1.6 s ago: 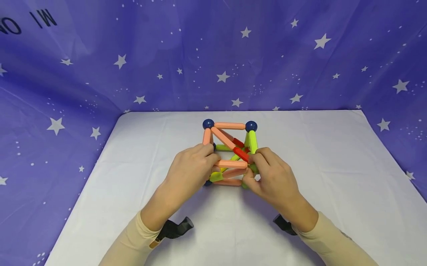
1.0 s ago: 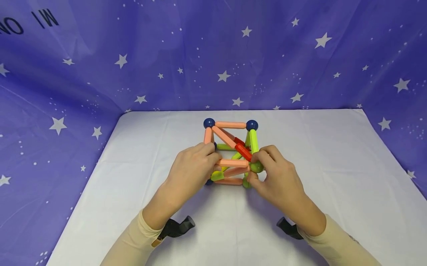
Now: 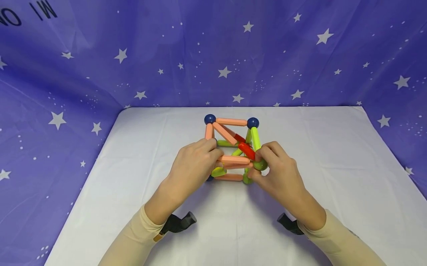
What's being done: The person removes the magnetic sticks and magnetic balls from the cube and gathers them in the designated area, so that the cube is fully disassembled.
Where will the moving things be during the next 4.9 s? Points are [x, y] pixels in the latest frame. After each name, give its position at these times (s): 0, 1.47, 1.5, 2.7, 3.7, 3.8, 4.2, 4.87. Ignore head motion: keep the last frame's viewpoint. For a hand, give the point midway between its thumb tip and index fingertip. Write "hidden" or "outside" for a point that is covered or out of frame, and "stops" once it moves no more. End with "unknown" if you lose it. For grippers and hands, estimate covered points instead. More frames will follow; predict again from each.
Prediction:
green magnetic ball: [260, 164] [264, 166] [264, 166] [293, 168] [305, 156] [305, 154] [299, 154] [288, 146]
short red magnetic stick: [248, 151] [253, 152] [253, 152] [273, 169] [287, 157] [290, 162] [293, 173] [295, 168]
long pink magnetic stick: [238, 166] [241, 165] [241, 165] [279, 192] [300, 182] [301, 180] [302, 183] [309, 179]
right hand: [255, 166] [256, 169] [256, 169] [279, 167] [296, 154] [295, 153] [291, 150] [283, 146]

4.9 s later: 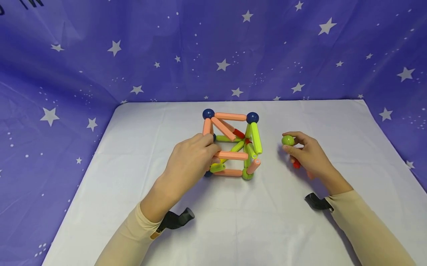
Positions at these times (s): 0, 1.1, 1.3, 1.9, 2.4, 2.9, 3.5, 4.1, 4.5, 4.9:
green magnetic ball: [288, 140] [277, 122] [276, 122] [276, 124] [284, 132] stops
short red magnetic stick: [296, 163] [288, 136] [287, 136] [291, 137] [294, 145] [285, 146] [283, 145] [282, 151] stops
long pink magnetic stick: [310, 174] hidden hidden [306, 145] [309, 154] [297, 160] [299, 160] [302, 164] [304, 165] [305, 168]
right hand: [283, 141] [275, 123] [275, 123] [282, 124] [289, 135] [281, 140] [278, 140] [279, 145] [286, 143] [291, 146]

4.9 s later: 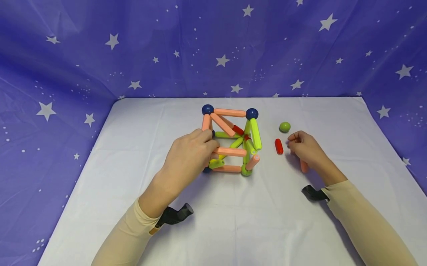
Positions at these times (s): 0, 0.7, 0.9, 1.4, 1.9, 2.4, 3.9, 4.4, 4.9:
long pink magnetic stick: [304, 165] [292, 172] [290, 173] [284, 174] [285, 180] hidden [280, 182] stops
long pink magnetic stick: [230, 152] [230, 152] [230, 152] [230, 152] [230, 152] [225, 151] [299, 175] [292, 179] [292, 179]
left hand: [216, 153] [216, 153] [216, 153] [216, 153] [216, 153] [215, 154] [209, 163] stops
right hand: [290, 142] [289, 162] [287, 165] [282, 166] [285, 167] [230, 158] [301, 178] [293, 171] [241, 141]

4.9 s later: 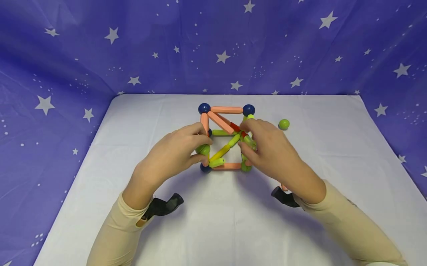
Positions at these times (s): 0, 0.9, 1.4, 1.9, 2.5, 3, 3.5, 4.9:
long pink magnetic stick: [221, 122] [214, 135] [229, 165] [281, 178] [298, 175] [293, 175] hidden [293, 175]
long pink magnetic stick: [254, 157] [254, 157] [254, 157] [254, 157] [254, 157] [254, 157] [252, 158] [305, 164]
right hand: [241, 136] [221, 142] [234, 170] [285, 181] [300, 178] [296, 170] [255, 156] [309, 170]

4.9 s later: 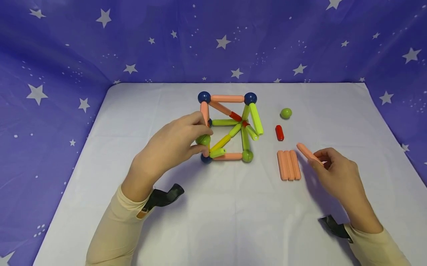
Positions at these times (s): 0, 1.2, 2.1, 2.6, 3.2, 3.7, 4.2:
long pink magnetic stick: [308, 154] hidden hidden [296, 165] stops
long green magnetic stick: [252, 133] [253, 136] [271, 152] [319, 157] [305, 164] [304, 165] [302, 167]
long green magnetic stick: [256, 119] [256, 119] [256, 119] [256, 119] [256, 119] [254, 114] [245, 136]
right hand: [311, 159] [251, 139] [275, 158] [319, 161] [303, 160] [256, 117] [245, 136]

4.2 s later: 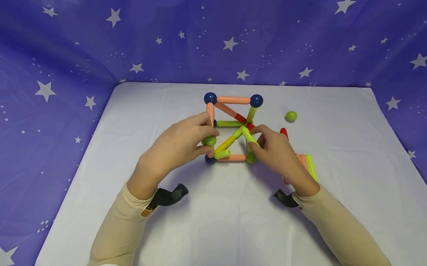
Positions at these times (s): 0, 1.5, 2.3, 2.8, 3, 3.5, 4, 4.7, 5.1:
long green magnetic stick: [250, 138] hidden hidden hidden hidden [316, 168] stops
short red magnetic stick: [251, 126] [251, 126] [250, 127] [257, 132] [261, 137] [294, 129] [288, 136] [286, 134] [285, 133]
right hand: [250, 138] [297, 151] [251, 128] [260, 134] [265, 139] [298, 133] [290, 136] [286, 134] [273, 132]

